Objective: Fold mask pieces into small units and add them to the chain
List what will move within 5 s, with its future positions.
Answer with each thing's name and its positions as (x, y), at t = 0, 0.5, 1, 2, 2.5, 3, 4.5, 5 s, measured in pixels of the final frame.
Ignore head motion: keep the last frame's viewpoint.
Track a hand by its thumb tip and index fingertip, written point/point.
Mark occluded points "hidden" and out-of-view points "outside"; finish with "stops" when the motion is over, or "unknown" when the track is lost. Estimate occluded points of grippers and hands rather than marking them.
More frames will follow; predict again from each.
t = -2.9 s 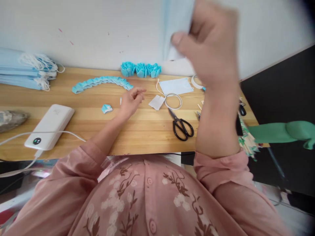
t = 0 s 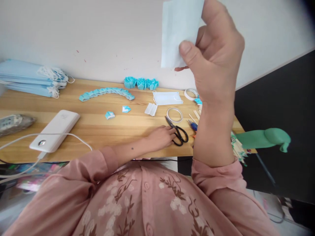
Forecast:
light blue mask piece: (180, 33) (191, 38) (196, 37) (217, 25) (230, 18) (205, 43) (155, 60) (156, 61)
black scissors: (178, 132) (175, 139) (180, 137) (179, 120) stops
thin white tape ring: (174, 115) (174, 115) (177, 112) (167, 110) stops
left hand: (174, 142)/(172, 139) (173, 154)/(171, 144) (176, 121)/(177, 121) (180, 132)/(181, 131) (165, 111)/(168, 107) (166, 103)/(167, 97) (150, 52)/(147, 64) (150, 47)/(146, 62)
right hand: (185, 46)/outside (192, 57)/outside (196, 56)/outside unknown

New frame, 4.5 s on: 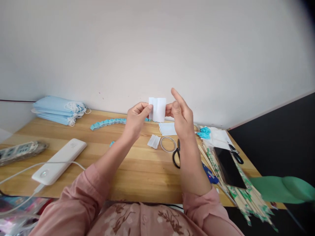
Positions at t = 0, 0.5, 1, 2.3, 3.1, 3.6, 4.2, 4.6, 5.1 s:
light blue mask piece: (157, 109) (157, 110) (150, 105) (150, 131) (146, 134) (147, 134) (151, 140) (147, 134) (143, 131)
left hand: (153, 105)/(151, 111) (153, 103)/(150, 109) (150, 102)/(145, 104) (147, 127)/(147, 132) (148, 137)/(146, 131) (144, 131)/(143, 126) (152, 141)/(149, 145) (148, 136)/(146, 138) (145, 134)/(146, 132)
right hand: (173, 103)/(171, 87) (167, 108)/(170, 89) (164, 112)/(164, 97) (156, 133)/(157, 134) (151, 137)/(151, 128) (147, 141)/(147, 129) (152, 136)/(151, 129) (159, 133)/(160, 123) (150, 139)/(147, 136)

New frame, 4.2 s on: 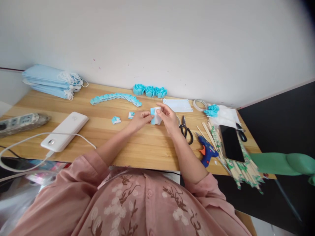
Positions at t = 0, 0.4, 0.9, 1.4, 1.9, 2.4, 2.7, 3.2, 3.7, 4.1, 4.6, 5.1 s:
light blue mask piece: (156, 115) (151, 109) (146, 105) (148, 106) (149, 108) (148, 108) (148, 108) (152, 108) (155, 111) (154, 115) (150, 116) (150, 116)
left hand: (156, 116)/(153, 120) (152, 110)/(150, 114) (149, 108)/(150, 107) (151, 110)/(152, 109) (152, 112)/(152, 111) (152, 112)/(152, 110) (152, 113)/(152, 110) (150, 111)/(149, 104) (153, 111)/(153, 113) (151, 113)/(151, 118) stops
right hand: (156, 110)/(156, 104) (164, 108)/(165, 97) (154, 114)/(151, 110) (153, 114)/(151, 114) (155, 112)/(155, 114) (157, 110)/(156, 111) (156, 111)/(156, 105) (151, 116)/(150, 109) (153, 114)/(153, 109) (155, 113)/(156, 111) (157, 115)/(155, 114) (157, 116)/(153, 115)

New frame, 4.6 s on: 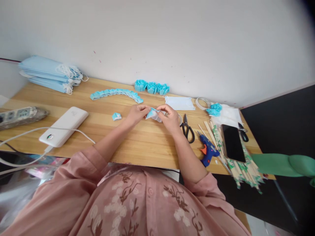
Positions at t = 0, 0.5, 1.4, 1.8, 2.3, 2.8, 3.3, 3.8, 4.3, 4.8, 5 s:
light blue mask piece: (152, 113) (152, 113) (152, 113) (151, 114) (154, 106) (154, 104) (155, 105) (155, 105) (155, 107) (156, 108) (157, 107)
right hand: (159, 112)/(156, 111) (159, 114)/(154, 112) (156, 109)/(155, 116) (154, 112)/(155, 114) (163, 106)/(162, 102) (157, 110)/(157, 110) (158, 110)/(159, 111) (158, 109)/(159, 107) (158, 107)/(158, 100) (155, 110)/(155, 107) (157, 108)/(158, 111)

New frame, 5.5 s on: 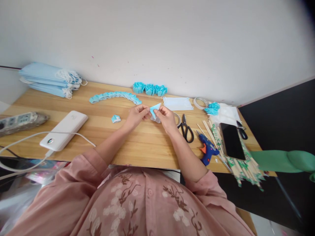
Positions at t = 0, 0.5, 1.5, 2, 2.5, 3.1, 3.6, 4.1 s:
light blue mask piece: (155, 109) (154, 110) (152, 113) (152, 113) (152, 112) (151, 115) stops
right hand: (154, 110)/(157, 114) (153, 111)/(154, 113) (156, 111)/(154, 110) (158, 113)/(153, 112) (154, 113)/(153, 106) (156, 112)/(155, 111) (156, 115)/(152, 114) (155, 113)/(152, 114)

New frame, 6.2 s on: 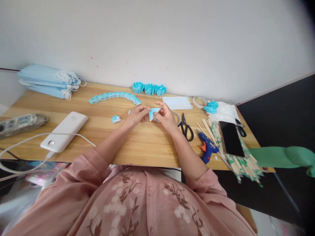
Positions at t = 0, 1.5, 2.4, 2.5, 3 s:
left hand: (151, 108)/(148, 113) (153, 113)/(150, 115) (155, 115)/(151, 118) (156, 115)/(151, 118) (154, 112)/(150, 115)
right hand: (154, 113)/(154, 103) (153, 114)/(154, 101) (157, 108)/(159, 115) (157, 108)/(160, 116) (159, 107)/(158, 110)

